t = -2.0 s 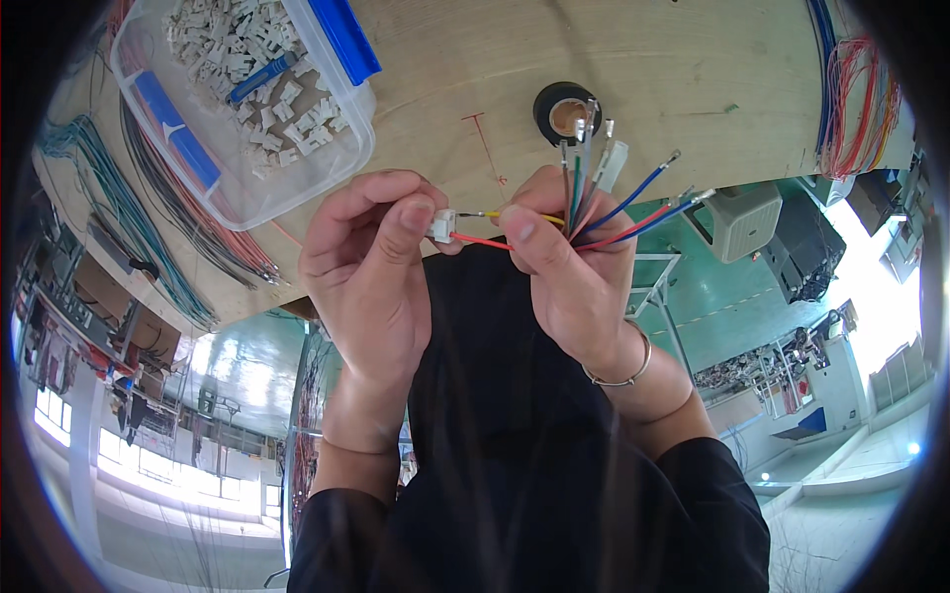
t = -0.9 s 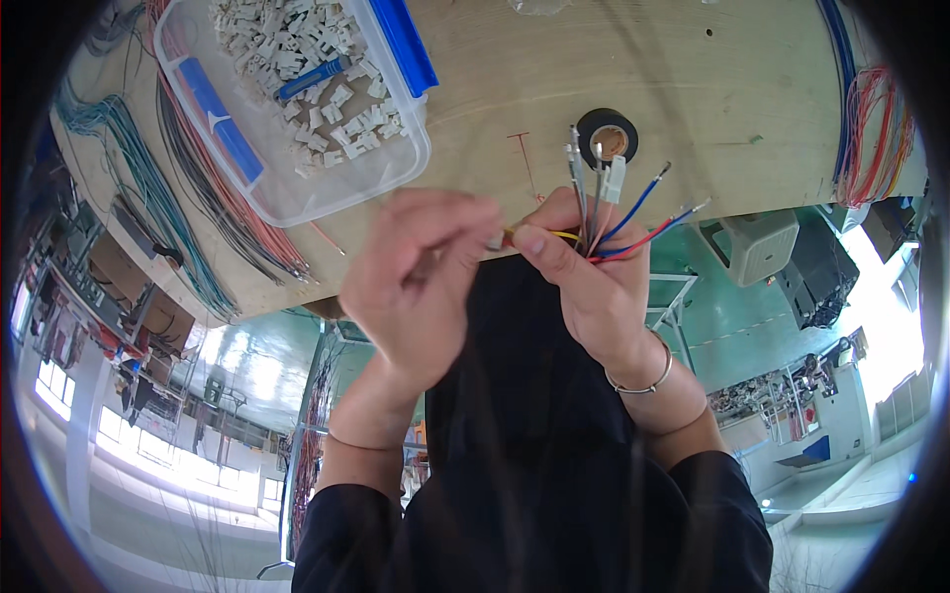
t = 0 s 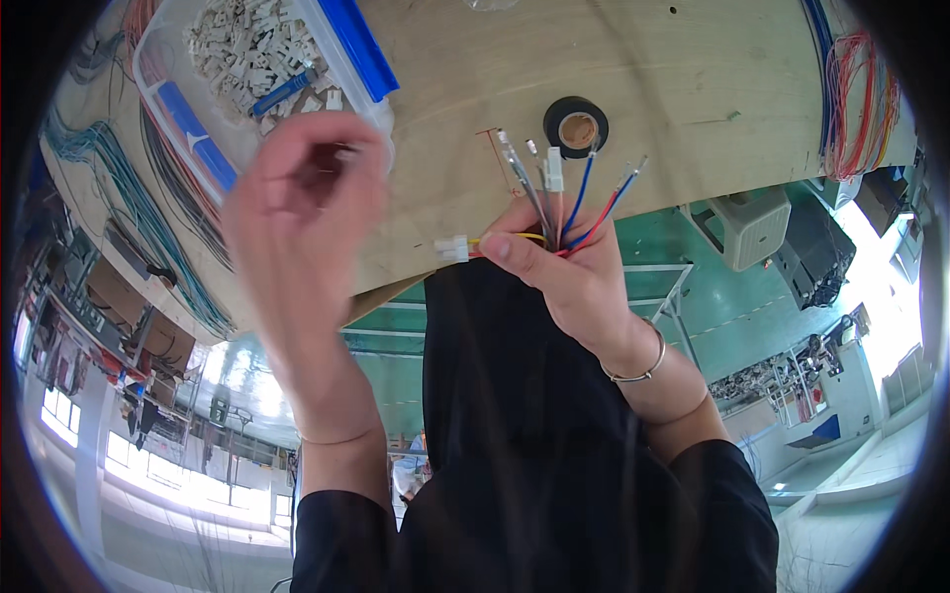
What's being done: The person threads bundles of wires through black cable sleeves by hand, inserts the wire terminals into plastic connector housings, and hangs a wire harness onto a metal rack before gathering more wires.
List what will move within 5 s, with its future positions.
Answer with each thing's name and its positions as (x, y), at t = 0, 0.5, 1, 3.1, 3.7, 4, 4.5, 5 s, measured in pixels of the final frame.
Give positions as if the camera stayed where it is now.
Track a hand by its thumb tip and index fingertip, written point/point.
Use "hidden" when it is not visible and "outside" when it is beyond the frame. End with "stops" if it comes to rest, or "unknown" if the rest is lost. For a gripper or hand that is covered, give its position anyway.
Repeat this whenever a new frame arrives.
multicolored wire harness: (558, 240) (549, 240) (557, 242) (584, 238) (582, 236) (572, 235) (569, 227) (588, 218)
white connector housing: (453, 249) (449, 243) hidden (482, 220) hidden hidden hidden hidden
white connector housing: (346, 154) (421, 194) hidden (456, 199) (483, 208) (462, 195) (467, 202) (472, 209)
left hand: (374, 153)/(374, 126) (466, 198)/(465, 174) (467, 216)/(474, 193) (447, 192)/(441, 172) (481, 215)/(471, 190) (483, 202)/(474, 152) (484, 220)/(482, 194) (465, 216)/(464, 190)
right hand: (508, 243)/(508, 245) (540, 219)/(496, 218) (515, 228)/(501, 214) (517, 234)/(523, 225) (512, 233)/(515, 225) (507, 234)/(509, 222) (510, 231)/(498, 206) (535, 207)/(537, 200)

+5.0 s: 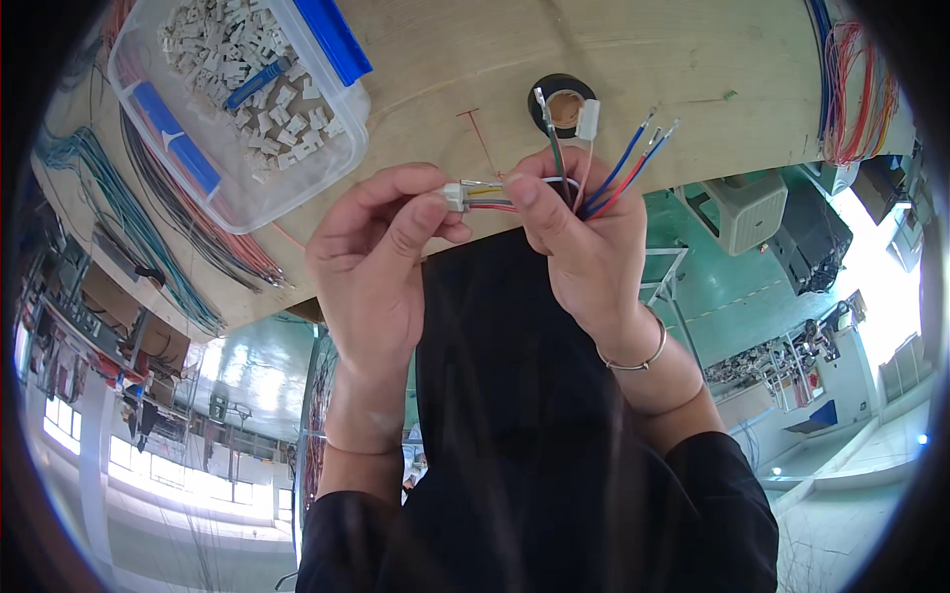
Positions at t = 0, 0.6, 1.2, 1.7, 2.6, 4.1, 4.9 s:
multicolored wire harness: (576, 202) (572, 220) (565, 221) (566, 220) (551, 203) (553, 211) (531, 202)
white connector housing: hidden (458, 184) (465, 173) (455, 185) (437, 206) hidden (449, 117)
white connector housing: (451, 196) (446, 202) (442, 197) (467, 192) (450, 212) hidden (436, 128)
left hand: (444, 204)/(442, 176) (423, 199)/(428, 183) (414, 187)/(426, 176) (449, 187)/(447, 173) (334, 118)/(320, 108) (528, 185)/(574, 144) (467, 218)/(461, 187)
right hand: (519, 191)/(522, 184) (518, 203)/(527, 184) (514, 194)/(531, 181) (505, 206)/(525, 194) (493, 206)/(494, 192) (512, 224)/(483, 196) (496, 231)/(552, 115)

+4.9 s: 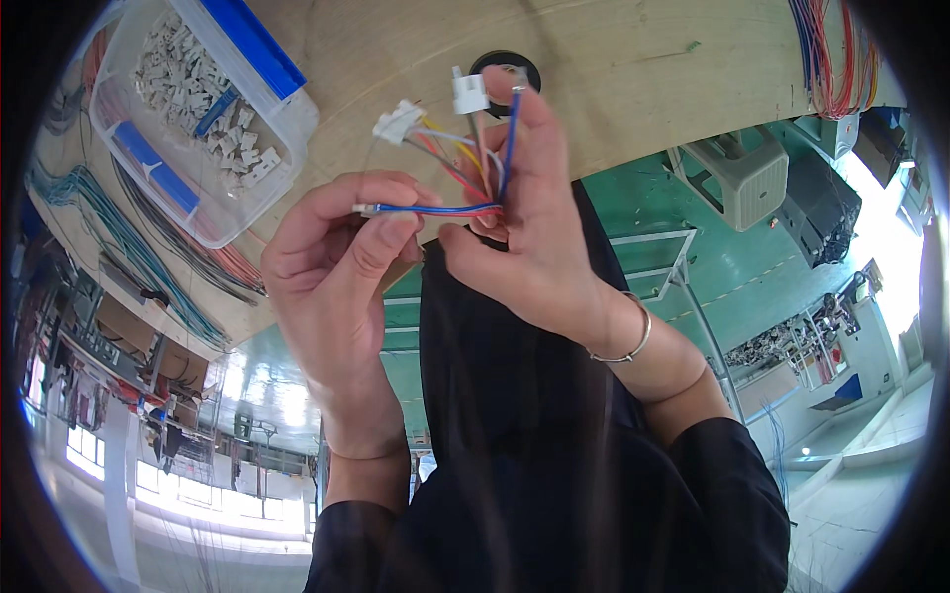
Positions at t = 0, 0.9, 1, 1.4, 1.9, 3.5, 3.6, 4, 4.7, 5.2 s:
multicolored wire harness: (487, 190) (483, 177) (483, 173) (469, 174) (479, 164) (540, 172) (539, 173) (537, 173) (515, 182) (512, 176)
white connector housing: (401, 117) hidden hidden hidden hidden (436, 138) (435, 139) (435, 146) (417, 169) (432, 156)
white connector housing: (389, 129) hidden hidden hidden hidden (455, 139) (455, 141) (453, 149) (425, 165) (439, 151)
white connector housing: hidden hidden hidden (374, 208) (378, 214) (421, 186) (420, 186) (426, 195) (440, 192) (420, 202)
left hand: (414, 211)/(407, 182) (406, 200)/(400, 177) (410, 199)/(405, 177) (418, 192)/(413, 174) (430, 195)/(417, 178) (397, 183)/(421, 156) (398, 184)/(421, 159) (407, 188)/(418, 168) (437, 196)/(432, 171) (434, 209)/(419, 151)
right hand: (463, 225)/(504, 99) (473, 221)/(481, 191) (481, 219)/(483, 195) (502, 187)/(481, 201) (482, 199)/(469, 184) (492, 217)/(502, 195) (492, 217)/(503, 195) (493, 221)/(500, 198) (474, 222)/(486, 193) (486, 212)/(476, 189)

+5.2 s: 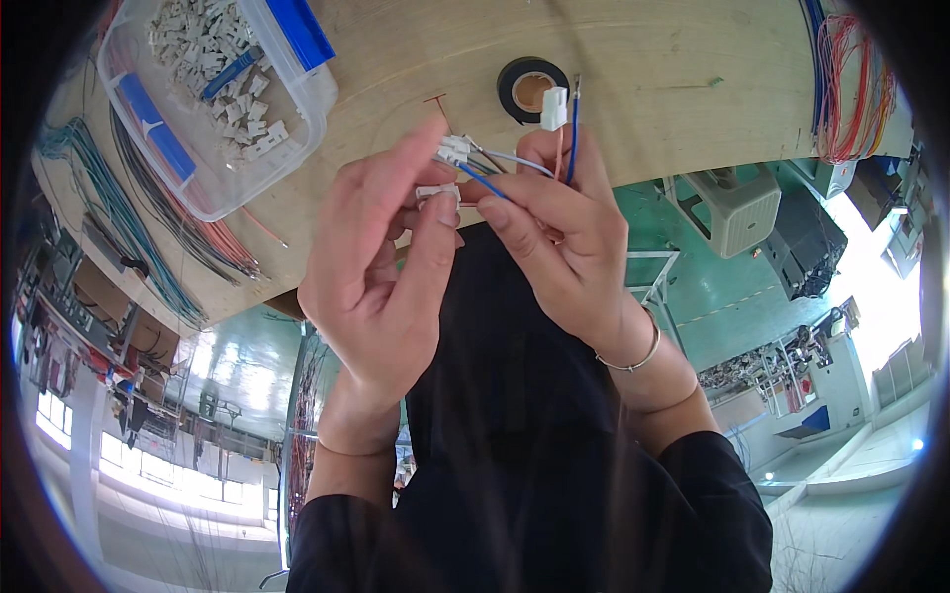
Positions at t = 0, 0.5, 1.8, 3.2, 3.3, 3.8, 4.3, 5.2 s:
multicolored wire harness: (531, 181) (547, 174) (495, 171) (561, 157) (561, 156) (572, 161) (572, 176) (588, 181)
white connector housing: (451, 150) (458, 124) (431, 160) (484, 102) (478, 105) (502, 86) (513, 114) (492, 113)
white connector housing: (459, 145) (492, 116) (452, 147) (512, 94) (509, 96) (530, 89) (524, 107) (541, 129)
white connector housing: (438, 194) (449, 198) (445, 198) (473, 165) (470, 163) hidden hidden (486, 155)
left hand: (451, 203)/(444, 143) (452, 207)/(440, 153) (442, 206)/(442, 174) (470, 178)/(475, 130) (471, 178)/(474, 130) (487, 162)/(503, 121) (512, 144)/(510, 88) (476, 158)/(468, 124)
right hand: (499, 213)/(490, 189) (509, 205)/(524, 190) (485, 201)/(491, 193) (523, 185)/(532, 181) (524, 185)/(534, 180) (587, 185)/(570, 184) (576, 199)/(582, 191) (540, 183)/(560, 168)

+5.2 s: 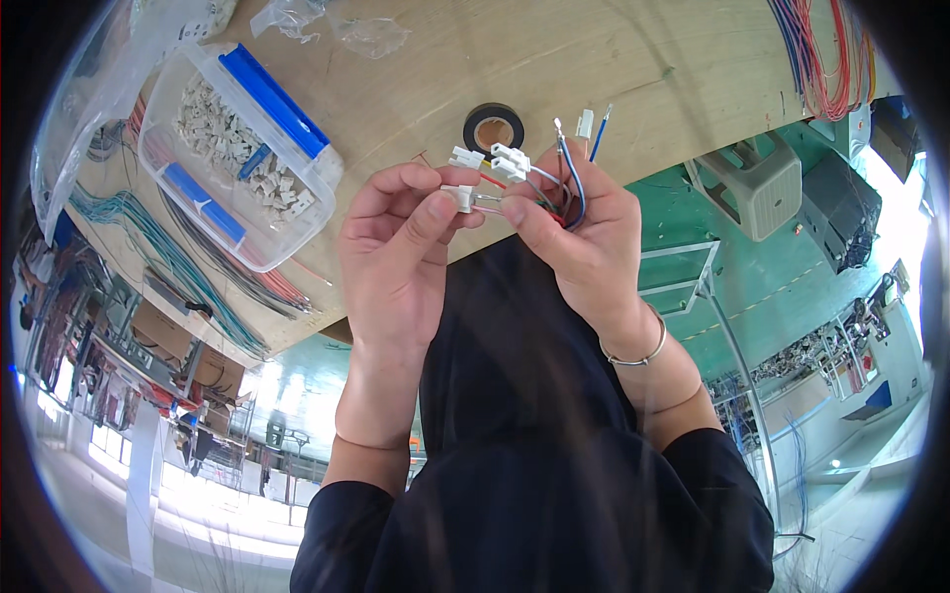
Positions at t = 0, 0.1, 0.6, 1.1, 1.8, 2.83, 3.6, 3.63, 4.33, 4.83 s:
multicolored wire harness: (555, 200) (553, 200) (519, 201) (505, 196) (536, 245) (637, 301) (636, 317) stops
white connector housing: (459, 197) (458, 197) (450, 208) (443, 216) (475, 279) hidden hidden hidden hidden hidden
white three-pin connector housing: hidden hidden hidden hidden hidden (553, 294) (555, 295) (553, 296) (548, 300) (566, 309)
left hand: (450, 202)/(441, 174) (446, 202)/(437, 174) (456, 221)/(440, 191) (187, 8)/(182, 2) (437, 214)/(441, 192) (551, 306)/(551, 269) (556, 313)/(557, 291) (554, 313)/(556, 291) (551, 316)/(545, 302) (563, 327)/(559, 316)
right hand: (518, 208)/(535, 192) (515, 208)/(533, 191) (495, 210)/(510, 196) (474, 212)/(495, 213) (528, 253)/(506, 251) (612, 304)/(621, 291) (604, 305)/(614, 296) (603, 304)/(613, 295) (606, 309)/(605, 297) (598, 316)/(602, 300)

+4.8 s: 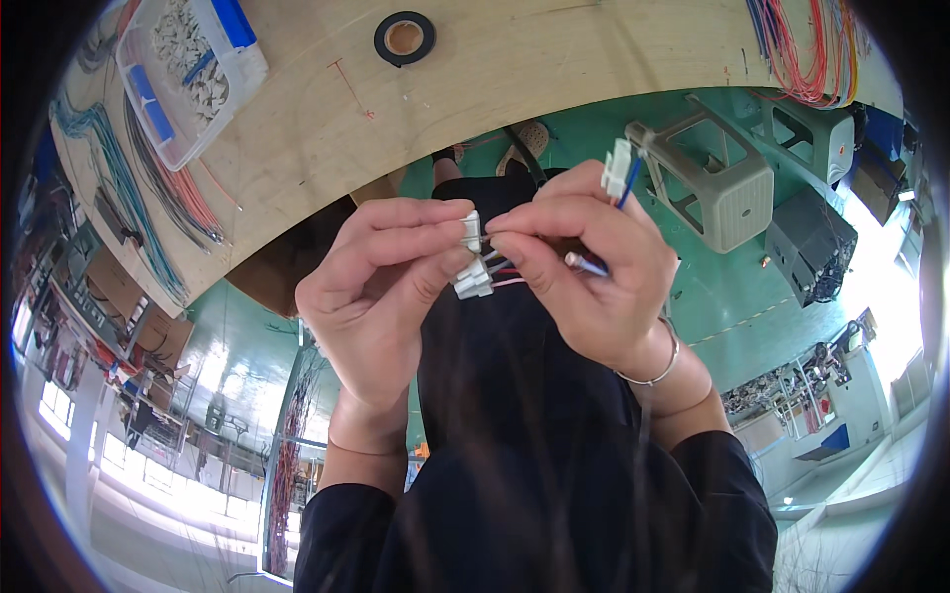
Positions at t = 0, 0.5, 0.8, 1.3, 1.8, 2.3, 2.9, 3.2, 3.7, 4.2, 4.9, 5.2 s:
multicolored wire harness: (561, 252) (515, 240) (533, 240) (544, 242) (536, 241) (488, 230) (492, 212) (477, 206) (485, 218) (484, 207) (477, 203) (477, 200)
white three-pin connector housing: (471, 230) (477, 226) (472, 234) (447, 228) (452, 226) hidden hidden hidden (439, 187) (432, 181) (436, 178) (438, 176)
left hand: (468, 256)/(459, 232) (484, 253)/(476, 221) (479, 254)/(471, 220) (439, 260)/(424, 211) (449, 251)/(438, 215) (451, 231)/(454, 199) (472, 209)/(474, 181) (449, 190)/(447, 170) (450, 197)/(444, 162) (426, 187)/(428, 158) (416, 177)/(429, 151) (418, 175)/(428, 153)
right hand: (513, 244)/(518, 221) (521, 259)/(499, 208) (514, 257)/(519, 223) (524, 247)/(538, 225) (512, 240)/(527, 220) (523, 219)/(501, 206) (523, 217)/(484, 211) (508, 191)/(515, 157) (506, 188)/(498, 165) (502, 187)/(499, 175) (502, 180)/(508, 179) (495, 177)/(504, 178)

